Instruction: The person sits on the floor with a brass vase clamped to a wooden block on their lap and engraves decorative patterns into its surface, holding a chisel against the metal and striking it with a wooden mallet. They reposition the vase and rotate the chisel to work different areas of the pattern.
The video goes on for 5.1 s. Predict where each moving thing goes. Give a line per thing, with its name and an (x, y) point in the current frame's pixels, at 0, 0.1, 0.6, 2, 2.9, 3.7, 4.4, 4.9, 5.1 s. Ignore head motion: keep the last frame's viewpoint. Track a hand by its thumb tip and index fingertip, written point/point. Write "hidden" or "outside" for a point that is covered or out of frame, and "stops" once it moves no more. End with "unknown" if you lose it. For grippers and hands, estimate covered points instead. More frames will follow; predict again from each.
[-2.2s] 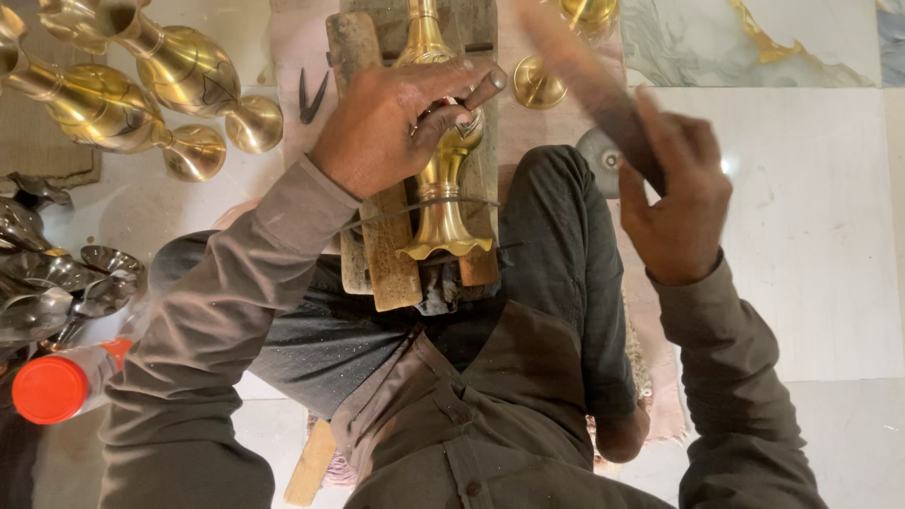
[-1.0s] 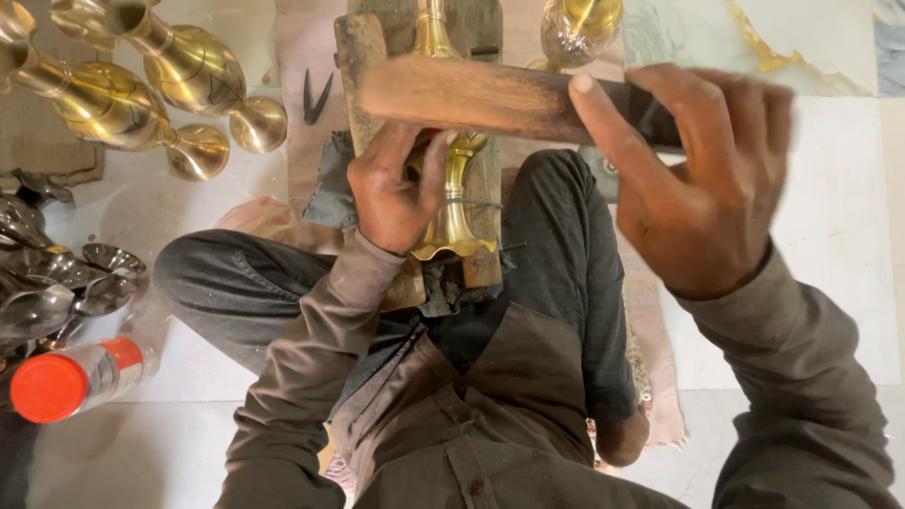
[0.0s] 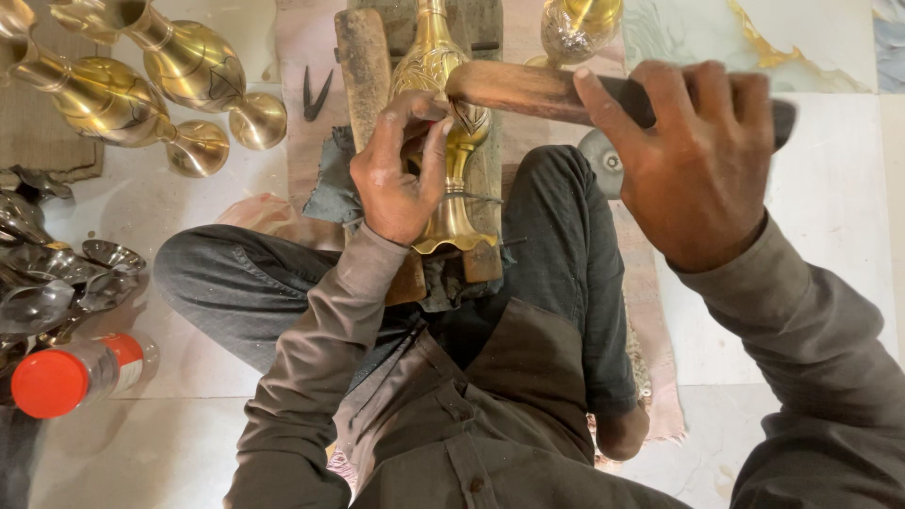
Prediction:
flat wooden mallet stick: (611, 102) (592, 88) (597, 91) (627, 172) (644, 79) (578, 135) (591, 80) (604, 61) (588, 67)
small metal chisel: (436, 110) (429, 108) hidden (521, 120) (495, 76) (474, 90) (481, 95) (465, 107) (466, 111)
left hand: (442, 122)/(425, 94) (441, 124)/(424, 97) (446, 127)/(431, 99) (499, 123)/(545, 100) (479, 99)/(506, 37) (460, 112)/(472, 54) (462, 113)/(476, 68) (452, 123)/(460, 80) (449, 126)/(460, 81)
right hand: (651, 106)/(598, 82) (654, 102)/(594, 75) (638, 91)/(570, 72) (609, 218)/(650, 172) (640, 144)/(666, 76) (610, 178)/(600, 121) (650, 127)/(652, 63) (648, 120)/(655, 53) (644, 114)/(636, 47)

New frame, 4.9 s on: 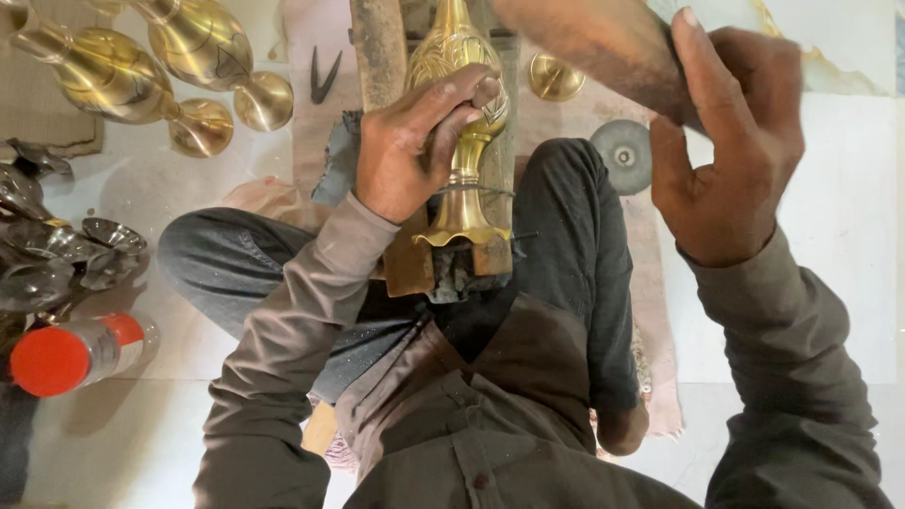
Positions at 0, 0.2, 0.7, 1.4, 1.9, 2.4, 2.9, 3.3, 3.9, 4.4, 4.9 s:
flat wooden mallet stick: (629, 54) (612, 59) (562, 72) (593, 123) (602, 111) (577, 142) (647, 101) (617, 144) (580, 138) (594, 143) (613, 190)
small metal chisel: (481, 96) (482, 101) hidden hidden (429, 91) (500, 103) (494, 103) (479, 119) (495, 106) (504, 118) (525, 139)
left hand: (466, 112)/(478, 67) (463, 115)/(478, 69) (458, 119)/(459, 105) (453, 155)/(452, 134) (442, 100)/(435, 68) (485, 113)/(515, 73) (471, 116)/(500, 75) (455, 127)/(479, 92) (475, 118)/(506, 73) (461, 131)/(533, 101) (490, 129)/(551, 132)
right hand: (670, 117)/(685, 48) (666, 111)/(666, 41) (676, 101)/(603, 67) (627, 128)/(583, 106) (664, 151)/(642, 106) (603, 188)/(604, 135) (649, 149)/(674, 100) (662, 154)/(653, 113) (608, 192)/(609, 131) (619, 193)/(657, 148) (598, 229)/(633, 195)

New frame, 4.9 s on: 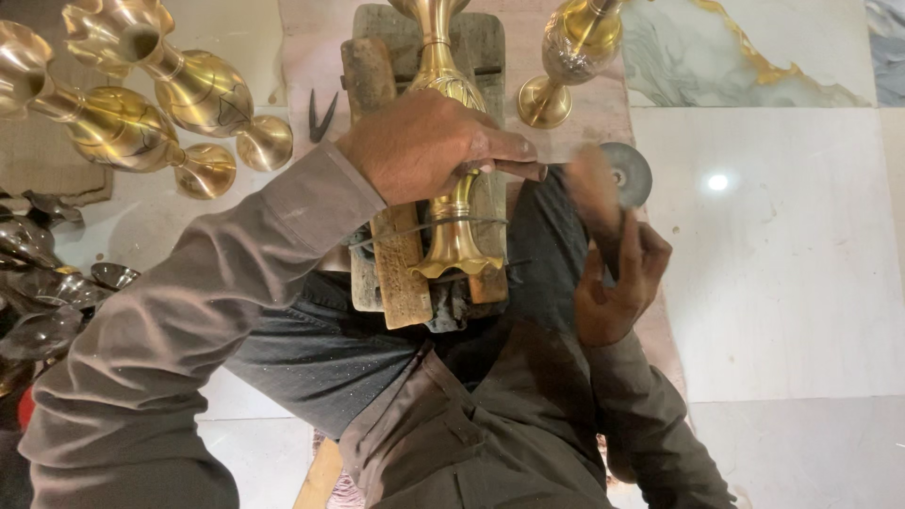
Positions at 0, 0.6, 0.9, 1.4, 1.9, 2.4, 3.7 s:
flat wooden mallet stick: (605, 212) (574, 182) (571, 153) (564, 124) (602, 155) (626, 167) (623, 139)
small metal chisel: (515, 168) (437, 123) (449, 138) hidden hidden hidden hidden
left hand: (480, 161)/(539, 161) (446, 143)/(441, 96) (453, 152)/(446, 117) (446, 158)/(447, 135) (446, 193)/(441, 160) (450, 214)/(456, 174) (466, 157)/(485, 128)
right hand: (593, 250)/(625, 216) (589, 232)/(593, 178) (630, 188)/(603, 149) (651, 137)/(590, 99) (571, 173)/(511, 148) (585, 185)/(527, 165) (667, 151)/(631, 129)

